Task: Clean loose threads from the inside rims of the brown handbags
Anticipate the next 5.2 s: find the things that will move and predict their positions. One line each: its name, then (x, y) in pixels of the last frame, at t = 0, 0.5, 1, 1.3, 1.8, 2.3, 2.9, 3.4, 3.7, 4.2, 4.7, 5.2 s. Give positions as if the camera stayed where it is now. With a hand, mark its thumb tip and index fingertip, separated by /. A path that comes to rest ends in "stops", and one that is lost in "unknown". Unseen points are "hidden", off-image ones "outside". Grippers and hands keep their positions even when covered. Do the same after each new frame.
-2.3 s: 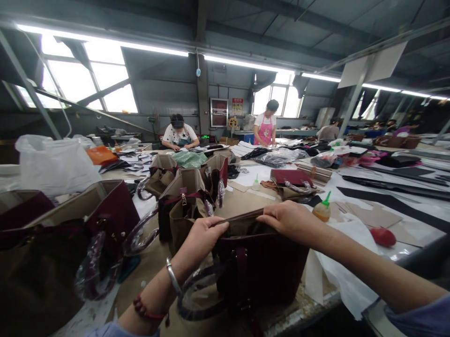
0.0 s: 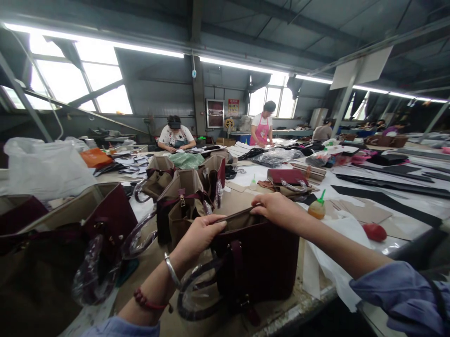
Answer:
burgundy-brown handbag with tan lining: (255, 260) (253, 258) (254, 257) (255, 257) (258, 262) (259, 262) (259, 259) (263, 260) (268, 262) stops
left hand: (230, 224)/(233, 220) (230, 220)/(232, 217) (232, 221)/(231, 221) (237, 225)/(233, 231) (249, 226)/(248, 229) (252, 225)/(253, 226) (252, 224)/(252, 226) (255, 230)/(256, 234) (278, 231)/(281, 227) (279, 227)/(282, 226) (278, 227)/(280, 228) (285, 233)/(287, 226)
right hand: (253, 210)/(252, 207) (251, 209)/(253, 211) (251, 208)/(253, 209) (253, 210)/(256, 211) (256, 211)/(260, 213) (273, 213)/(273, 209) (271, 210)/(271, 211) (273, 212)/(272, 213) (281, 216)/(281, 217) (282, 215)/(279, 210) (282, 214)/(281, 215) (283, 214)/(283, 215)

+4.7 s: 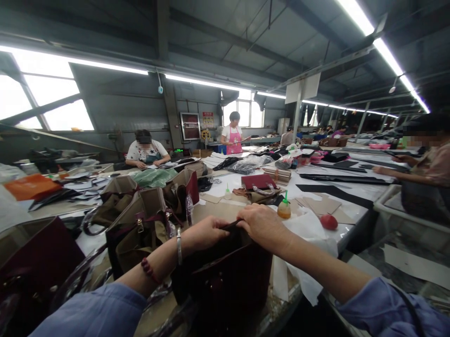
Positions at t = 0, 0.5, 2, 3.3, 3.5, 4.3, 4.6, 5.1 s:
burgundy-brown handbag with tan lining: (225, 279) (225, 279) (229, 305) (229, 274) (229, 270) (236, 303) (229, 304) (224, 291)
right hand: (240, 223)/(240, 224) (241, 223)/(242, 223) (246, 234)/(253, 239) unknown

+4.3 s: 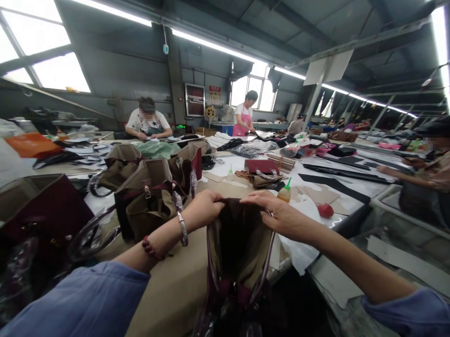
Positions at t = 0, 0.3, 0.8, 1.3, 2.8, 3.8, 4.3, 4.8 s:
burgundy-brown handbag with tan lining: (239, 267) (232, 267) (227, 256) (221, 257) (243, 262) (230, 259) (238, 249) (252, 247)
left hand: (226, 206)/(230, 208) (225, 207)/(229, 209) (220, 206)/(226, 209) (226, 208)/(231, 208) (229, 203)/(234, 203) (229, 203)/(235, 203) (239, 204)/(235, 206) (237, 200)/(233, 206)
right hand: (263, 213)/(241, 202) (248, 211)/(239, 205) (239, 209)/(242, 208) (239, 202)/(245, 203) (258, 209)/(246, 199) (248, 200)/(252, 201) (249, 199)/(252, 199) (258, 204)/(261, 211)

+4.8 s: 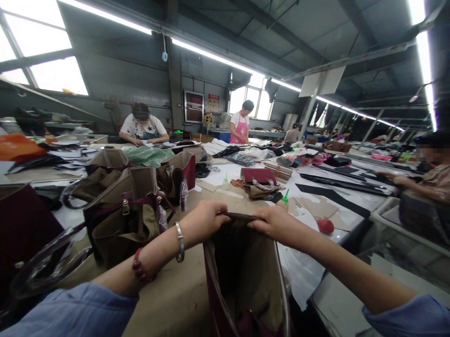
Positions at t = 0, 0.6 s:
burgundy-brown handbag with tan lining: (245, 281) (238, 272)
right hand: (253, 224)/(256, 232) (249, 221)/(248, 228)

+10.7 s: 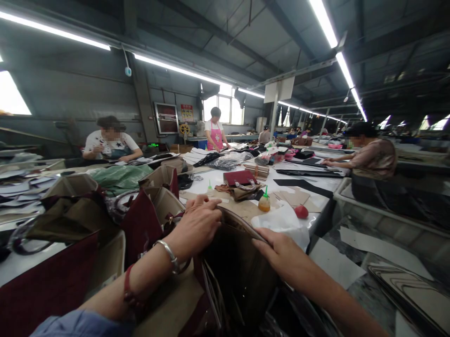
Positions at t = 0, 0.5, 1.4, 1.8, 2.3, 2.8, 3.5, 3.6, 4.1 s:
burgundy-brown handbag with tan lining: (236, 276) (239, 275) (244, 272) (243, 274) (243, 272) (244, 273) (245, 268) stops
left hand: (221, 222)/(220, 228) (227, 224)/(225, 229) (233, 218)/(228, 224) (232, 221)/(228, 226) (232, 219)/(228, 224) (235, 219)/(229, 222) stops
right hand: (253, 240)/(245, 238) (267, 235)/(261, 240) (271, 232)/(266, 236) (276, 238)/(273, 247) (273, 237)/(266, 239) (269, 236)/(264, 241) (269, 236)/(268, 244) stops

